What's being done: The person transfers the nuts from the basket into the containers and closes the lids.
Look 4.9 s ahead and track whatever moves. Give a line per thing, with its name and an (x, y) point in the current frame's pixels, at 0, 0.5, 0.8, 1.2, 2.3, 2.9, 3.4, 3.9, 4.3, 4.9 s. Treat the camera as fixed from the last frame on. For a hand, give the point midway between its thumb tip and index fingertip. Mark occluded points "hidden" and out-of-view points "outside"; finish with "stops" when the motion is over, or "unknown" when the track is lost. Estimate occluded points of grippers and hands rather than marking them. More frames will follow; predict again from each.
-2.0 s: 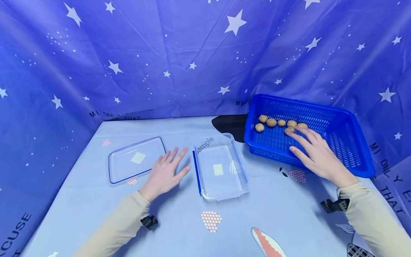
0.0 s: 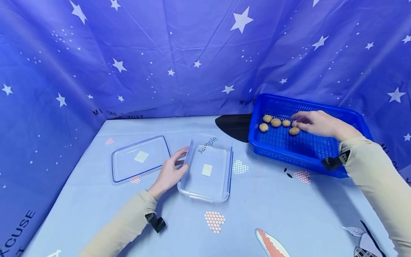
clear plastic container: (207, 168) (205, 161) stops
walnut: (263, 128) (263, 128) (263, 128) (263, 128) (263, 128) (268, 114) (267, 110) (264, 111) (259, 116) (245, 125)
left hand: (189, 156) (188, 152) (190, 149) (192, 145) stops
right hand: (296, 122) (295, 119) (290, 120) (281, 117) (268, 127) (272, 113) (272, 108) (269, 109) (264, 114) (249, 124)

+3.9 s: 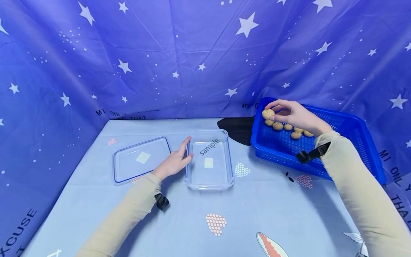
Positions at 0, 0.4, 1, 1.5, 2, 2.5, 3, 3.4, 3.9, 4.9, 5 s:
walnut: (268, 114) (263, 119) (248, 128) (235, 135) (221, 137) (208, 133) (199, 135) (198, 137) (196, 143) stops
right hand: (272, 112) (267, 117) (252, 127) (238, 134) (224, 137) (211, 132) (202, 134) (201, 136) (200, 140) (209, 142) (211, 142)

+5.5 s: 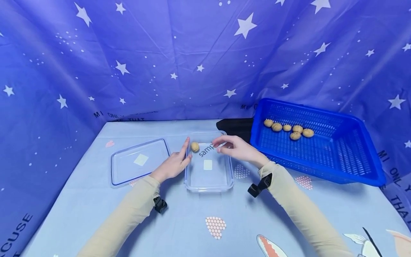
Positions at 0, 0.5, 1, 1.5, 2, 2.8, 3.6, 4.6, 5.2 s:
right hand: (218, 147) (227, 147) (238, 138) (256, 129) (268, 127) (276, 126) (288, 121) (306, 125) (318, 128)

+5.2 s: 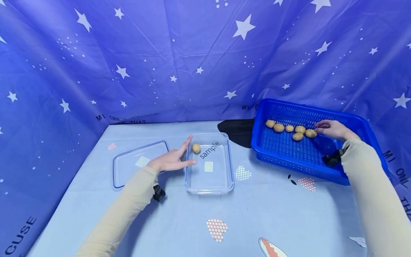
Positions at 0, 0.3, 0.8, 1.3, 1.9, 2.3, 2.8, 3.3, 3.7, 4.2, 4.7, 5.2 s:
walnut: (311, 133) (311, 133) (309, 134) (309, 134) (301, 123) (293, 120) (281, 120) (266, 125) (256, 130) (246, 135) (234, 138) (220, 141)
right hand: (320, 128) (321, 129) (315, 134) (312, 134) (303, 121) (295, 117) (284, 118) (270, 124) (259, 129) (248, 135) (235, 138) (221, 141)

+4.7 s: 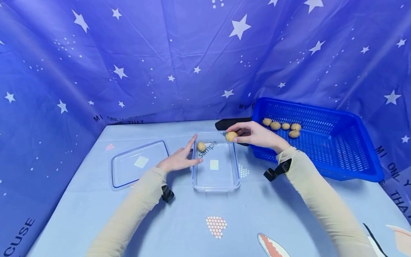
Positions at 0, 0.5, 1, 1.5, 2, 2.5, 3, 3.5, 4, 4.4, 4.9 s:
walnut: (231, 136) (218, 139) (208, 144) (204, 150) (202, 162) stops
right hand: (232, 136) (219, 139) (209, 143) (207, 147) (209, 147) (215, 150) (223, 153) (237, 146) (254, 139) (267, 132) (280, 123)

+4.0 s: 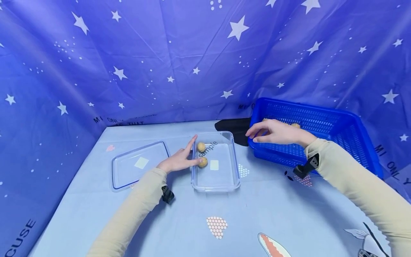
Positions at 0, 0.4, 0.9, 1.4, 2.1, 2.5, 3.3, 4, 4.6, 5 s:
walnut: (293, 134) (293, 134) (293, 134) (293, 134) (293, 134) (294, 134) (294, 135) (291, 133) (283, 125) (278, 124)
right hand: (253, 139) (266, 132) (279, 122) (290, 121) (298, 127) (298, 131) (297, 136) (293, 131) (284, 123) (280, 121)

